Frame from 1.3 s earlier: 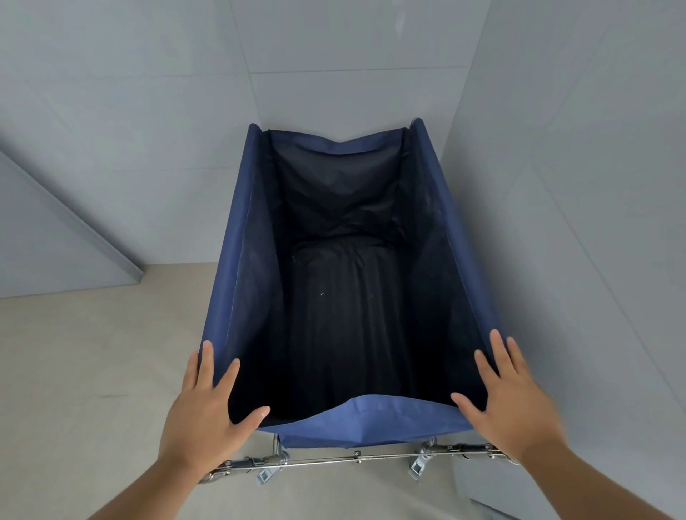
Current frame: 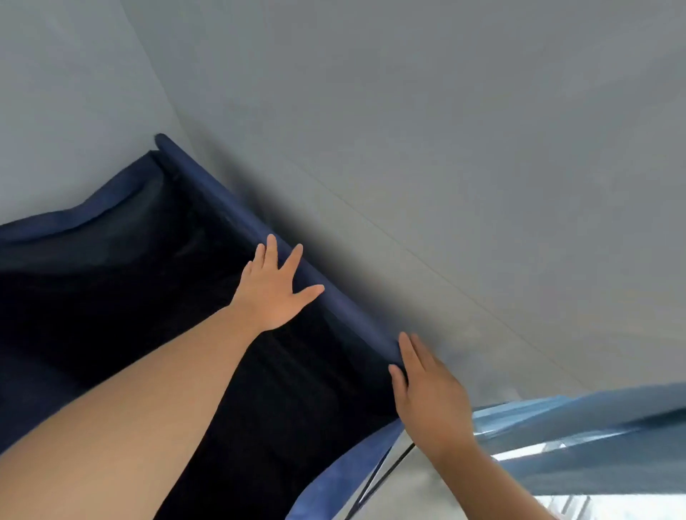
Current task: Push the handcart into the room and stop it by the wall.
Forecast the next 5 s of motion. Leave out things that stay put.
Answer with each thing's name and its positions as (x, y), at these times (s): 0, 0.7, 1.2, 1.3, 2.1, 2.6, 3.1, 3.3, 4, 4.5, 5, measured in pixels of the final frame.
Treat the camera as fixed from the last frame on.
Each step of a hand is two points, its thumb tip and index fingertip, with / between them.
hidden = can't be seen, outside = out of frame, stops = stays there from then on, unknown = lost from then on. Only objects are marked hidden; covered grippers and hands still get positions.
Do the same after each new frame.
blue fabric handcart with metal frame: (161, 332) (183, 295) (183, 281) (181, 279) (178, 272) (160, 288) (176, 368) (186, 381) (172, 396) (167, 400) (164, 396)
left hand: (320, 286)/(295, 243) (327, 266)/(303, 239) (319, 264)/(299, 238) (319, 260)/(299, 235) (319, 249)/(296, 232) (309, 261)/(287, 225) (129, 513)/(54, 480) outside outside stops
right hand: (392, 370)/(402, 339) (389, 361)/(399, 334) (386, 376)/(394, 356) (379, 378)/(390, 337) (371, 358)/(379, 311) (364, 342)/(374, 297) (354, 356)/(353, 310) (360, 369)/(357, 321) (359, 368)/(358, 320) (356, 373)/(358, 320) (355, 374)/(357, 322)

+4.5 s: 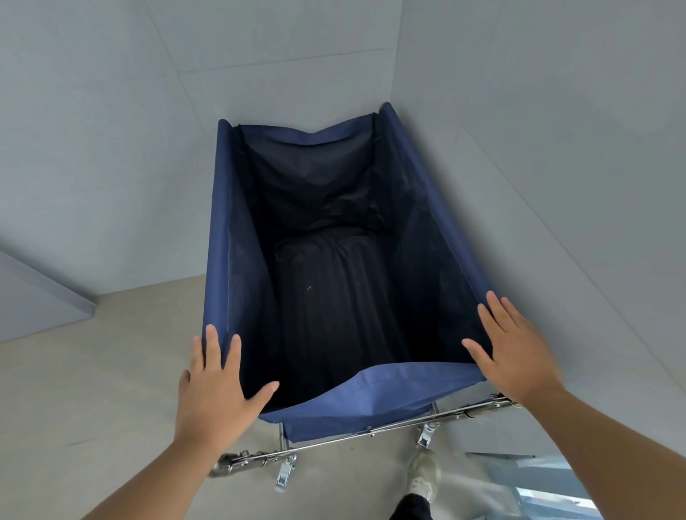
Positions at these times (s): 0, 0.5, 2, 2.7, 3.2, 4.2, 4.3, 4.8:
blue fabric handcart with metal frame: (330, 279) (329, 276) (327, 274) (327, 276) (327, 273) (326, 266) stops

